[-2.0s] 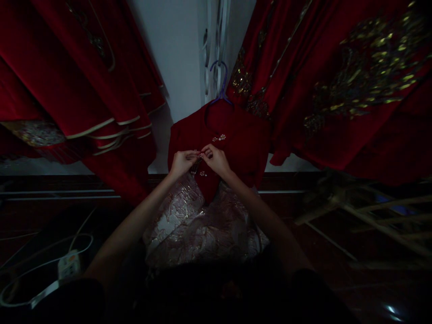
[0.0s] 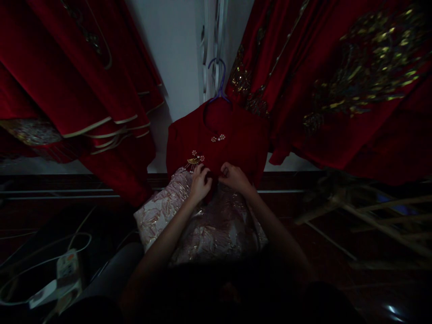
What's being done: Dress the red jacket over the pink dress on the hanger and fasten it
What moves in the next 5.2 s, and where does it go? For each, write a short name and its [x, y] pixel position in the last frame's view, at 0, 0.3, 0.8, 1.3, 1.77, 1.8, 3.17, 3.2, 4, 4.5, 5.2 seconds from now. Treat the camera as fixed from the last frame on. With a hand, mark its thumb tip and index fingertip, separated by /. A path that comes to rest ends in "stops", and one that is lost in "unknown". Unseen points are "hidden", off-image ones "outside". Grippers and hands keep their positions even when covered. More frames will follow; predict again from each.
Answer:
left hand: [209, 178]/[212, 171] [205, 176]/[198, 159] [209, 180]/[208, 171] [207, 177]/[204, 171] [205, 179]/[204, 177] [205, 179]/[204, 177] [205, 177]/[207, 175] [206, 177]/[207, 175] [209, 179]/[209, 175] [208, 179]/[209, 176] [209, 178]/[206, 174]
right hand: [221, 178]/[221, 172] [227, 172]/[227, 167] [226, 167]/[224, 168] [219, 177]/[218, 173] [219, 179]/[218, 174] [219, 180]/[217, 174] [212, 177]/[211, 174] [212, 176]/[211, 174] [213, 175]/[211, 172] [212, 176]/[212, 173] [215, 174]/[214, 170]

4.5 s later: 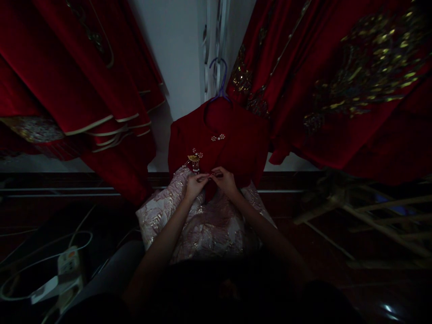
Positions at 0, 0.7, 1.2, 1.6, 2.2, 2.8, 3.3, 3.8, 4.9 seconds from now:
left hand: [208, 178]/[209, 176] [209, 177]/[206, 173] [209, 179]/[209, 176] [210, 179]/[208, 178] [207, 166]/[206, 166] [200, 153]/[201, 152] [209, 145]/[212, 150] [223, 138]/[221, 136] [222, 142]/[222, 140]
right hand: [212, 176]/[212, 172] [215, 173]/[214, 169] [214, 176]/[214, 171] [214, 176]/[214, 173] [214, 176]/[216, 174] [216, 175]/[217, 173] [218, 179]/[218, 177] [224, 180]/[224, 178] [223, 130]/[224, 126]

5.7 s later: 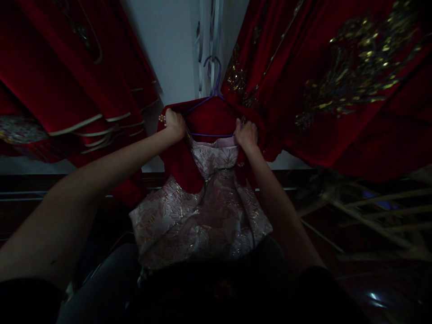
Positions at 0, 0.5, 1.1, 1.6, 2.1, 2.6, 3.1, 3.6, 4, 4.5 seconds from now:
red jacket: [182, 160] [181, 160] [180, 165] [179, 167] [179, 167] [183, 174] [176, 156] [186, 180] stops
left hand: [187, 125]/[184, 124] [193, 125]/[184, 121] [179, 126]/[181, 130] [180, 119]/[182, 124] [165, 130]/[164, 139] [205, 149]/[203, 150] [216, 156]/[215, 156] [204, 159]/[201, 161] [207, 158]/[204, 160] [208, 157]/[204, 159]

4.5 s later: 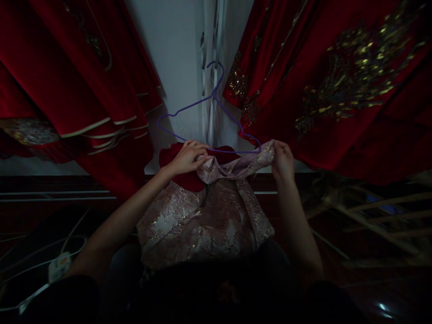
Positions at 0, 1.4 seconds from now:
red jacket: [189, 182] [181, 172]
left hand: [211, 159]/[207, 161] [161, 127]/[163, 134]
right hand: [276, 141]/[275, 143] [251, 120]/[252, 122]

